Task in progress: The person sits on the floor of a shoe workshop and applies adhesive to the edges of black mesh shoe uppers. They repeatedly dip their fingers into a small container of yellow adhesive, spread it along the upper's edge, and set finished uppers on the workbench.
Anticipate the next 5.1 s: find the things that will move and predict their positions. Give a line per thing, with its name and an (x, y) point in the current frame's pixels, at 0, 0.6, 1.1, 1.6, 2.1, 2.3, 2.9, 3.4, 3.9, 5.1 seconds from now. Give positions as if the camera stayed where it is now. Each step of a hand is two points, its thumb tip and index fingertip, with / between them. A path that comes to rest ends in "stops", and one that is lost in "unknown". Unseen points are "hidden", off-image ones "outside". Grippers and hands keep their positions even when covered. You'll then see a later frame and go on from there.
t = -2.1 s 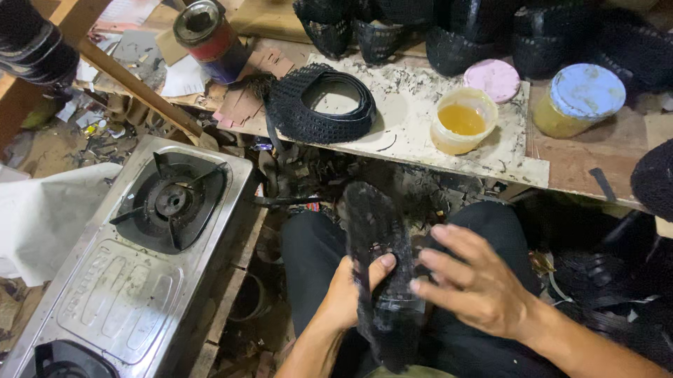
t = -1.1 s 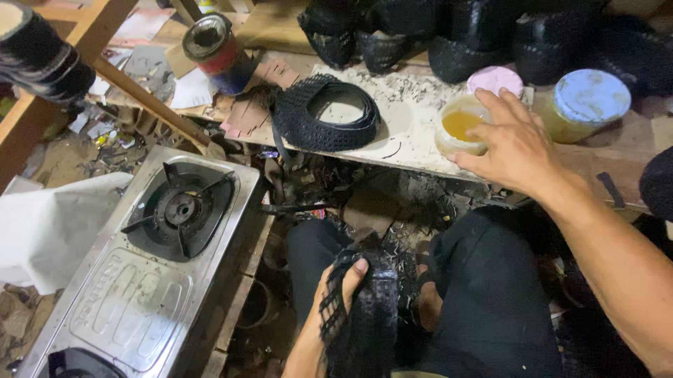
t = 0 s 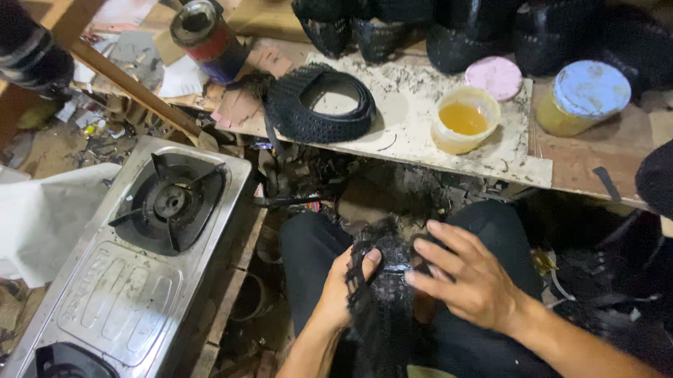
black mesh shoe upper: (379, 299) (333, 293) (358, 289) (371, 296) (378, 291) (376, 293) (352, 285) (367, 291) (360, 295) (350, 284)
left hand: (377, 251)/(387, 250) (328, 249)/(330, 251) (351, 242)/(360, 237) (350, 253)/(366, 247) (350, 241)/(363, 231) (363, 239)/(375, 242) (346, 243)/(348, 231) (375, 254)/(382, 240) (365, 248)/(373, 243) (367, 256)/(379, 259)
right hand: (430, 275)/(408, 274) (440, 150)/(459, 111) (421, 259)/(411, 233) (420, 280)/(400, 277) (403, 289)/(397, 241) (415, 244)/(407, 209) (454, 167)/(463, 163) (432, 257)/(411, 233) (425, 273)/(402, 262) (453, 141)/(466, 128)

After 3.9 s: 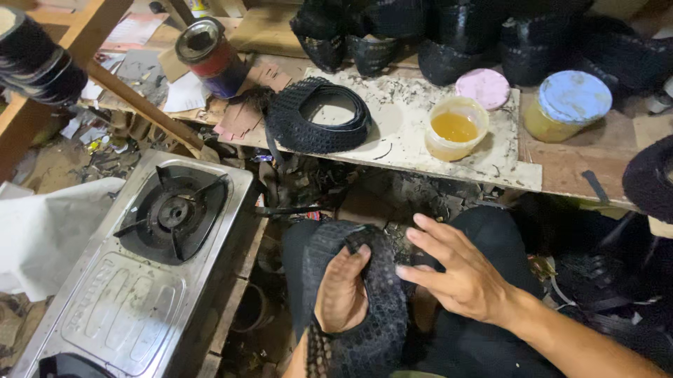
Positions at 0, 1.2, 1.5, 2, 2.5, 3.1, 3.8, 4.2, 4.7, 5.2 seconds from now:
black mesh shoe upper: (360, 299) (350, 291) (367, 278) (380, 273) (367, 257) (375, 244) (364, 243) (382, 250) (369, 241) (360, 257)
left hand: (364, 254)/(371, 248) (366, 262)/(378, 265) (386, 248)/(402, 251) (407, 230)/(415, 248) (393, 216)/(414, 210) (394, 222)/(404, 239) (389, 217)/(404, 234) (414, 234)/(418, 250) (399, 213)/(415, 228) (399, 230)/(414, 223)
right hand: (422, 276)/(399, 265) (446, 149)/(458, 136) (438, 251)/(418, 233) (452, 256)/(431, 240) (467, 252)/(448, 245) (447, 223)/(437, 186) (462, 213)/(452, 206) (455, 221)/(428, 205) (466, 228)/(454, 225) (456, 230)/(438, 214)

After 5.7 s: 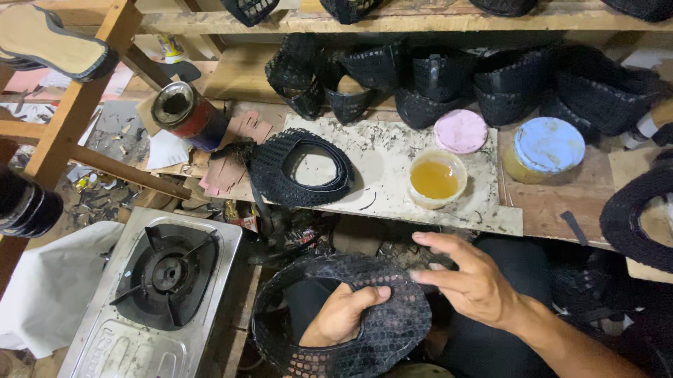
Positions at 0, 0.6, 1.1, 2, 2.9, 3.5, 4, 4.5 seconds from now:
black mesh shoe upper: (345, 315) (325, 310) (335, 313) (345, 309) (345, 312) (350, 315) (375, 287) outside
left hand: (386, 294)/(402, 280) (359, 273)/(373, 266) (361, 270)/(376, 264) (364, 264)/(380, 254) (367, 268)/(382, 257) (370, 268)/(388, 263) (350, 245)/(356, 254) (471, 342)/(480, 299)
right hand: (429, 275)/(411, 270) (439, 263)/(420, 254) (429, 229)/(436, 214) (435, 269)/(414, 246) (440, 272)/(419, 252) (445, 260)/(425, 242) outside/(445, 305) outside

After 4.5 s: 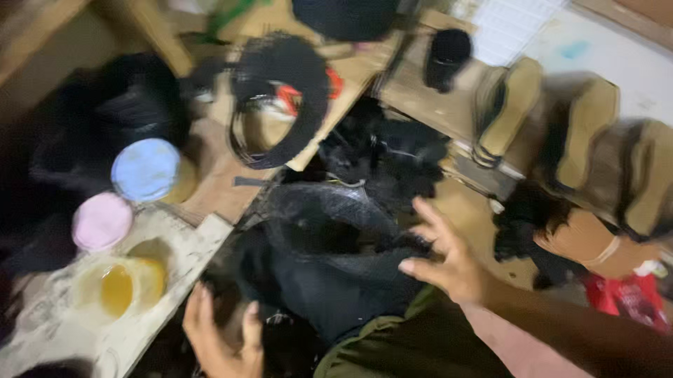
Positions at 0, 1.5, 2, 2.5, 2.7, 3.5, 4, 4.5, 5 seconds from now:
black mesh shoe upper: (334, 229) (463, 281) hidden hidden hidden hidden hidden hidden hidden
left hand: (251, 303)/(205, 285) (213, 327)/(202, 310) (147, 368)/(134, 357) (72, 368)/(19, 370) outside outside outside (138, 373)/(146, 357) (148, 376)/(136, 348)
right hand: (406, 265)/(414, 203) (433, 311)/(449, 291) unknown

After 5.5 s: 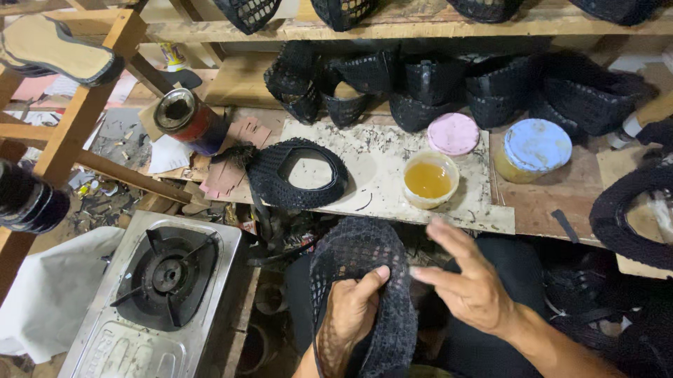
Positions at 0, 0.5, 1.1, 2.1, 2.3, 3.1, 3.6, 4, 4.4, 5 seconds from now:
black mesh shoe upper: (363, 292) (372, 287) (360, 280) (360, 275) (363, 275) (357, 279) (361, 275) (353, 264) (346, 307) (340, 261)
left hand: (384, 272)/(393, 267) (382, 261)/(390, 262) (373, 258)/(370, 275) (374, 255)/(373, 270) (376, 251)/(382, 259) (373, 259)/(371, 266) (386, 260)/(383, 266) (374, 245)/(382, 240) (376, 274)/(373, 287) (365, 258)/(375, 255)
right hand: (435, 272)/(413, 264) (415, 274)/(408, 233) (416, 270)/(403, 246) (428, 274)/(406, 265) (413, 285)/(403, 246) (425, 260)/(420, 242) (432, 280)/(407, 268) (424, 284)/(408, 267) (425, 231)/(425, 200) (408, 282)/(392, 257)

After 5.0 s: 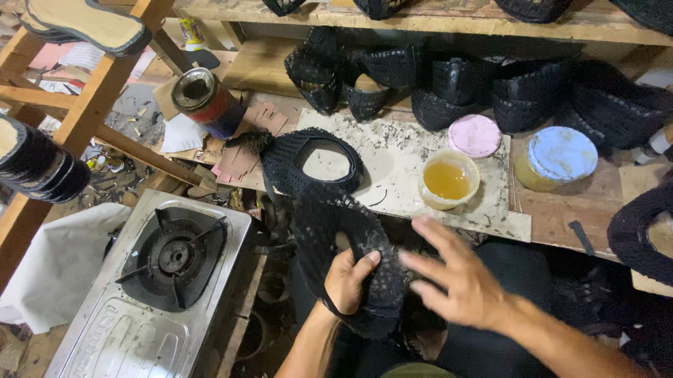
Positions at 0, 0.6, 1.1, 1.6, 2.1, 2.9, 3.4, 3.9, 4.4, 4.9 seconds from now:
black mesh shoe upper: (347, 257) (352, 256) (391, 276) (364, 270) (349, 267) (370, 279) (352, 283) (386, 292) (391, 293) (382, 286)
left hand: (375, 256)/(385, 254) (386, 260)/(397, 260) (382, 250)/(386, 240) (362, 262)/(365, 253) (379, 254)/(386, 255) (368, 250)/(375, 240) (354, 243)/(360, 236) (387, 249)/(398, 240) (389, 249)/(397, 241) (359, 230)/(364, 222)
right hand: (419, 284)/(406, 258) (431, 279)/(408, 265) (415, 288)/(412, 234) (439, 218)/(443, 182) (425, 292)/(401, 272) (443, 270)/(423, 255) (444, 211)/(451, 197) (432, 275)/(407, 255) (434, 264)/(411, 258) (436, 223)/(435, 195)

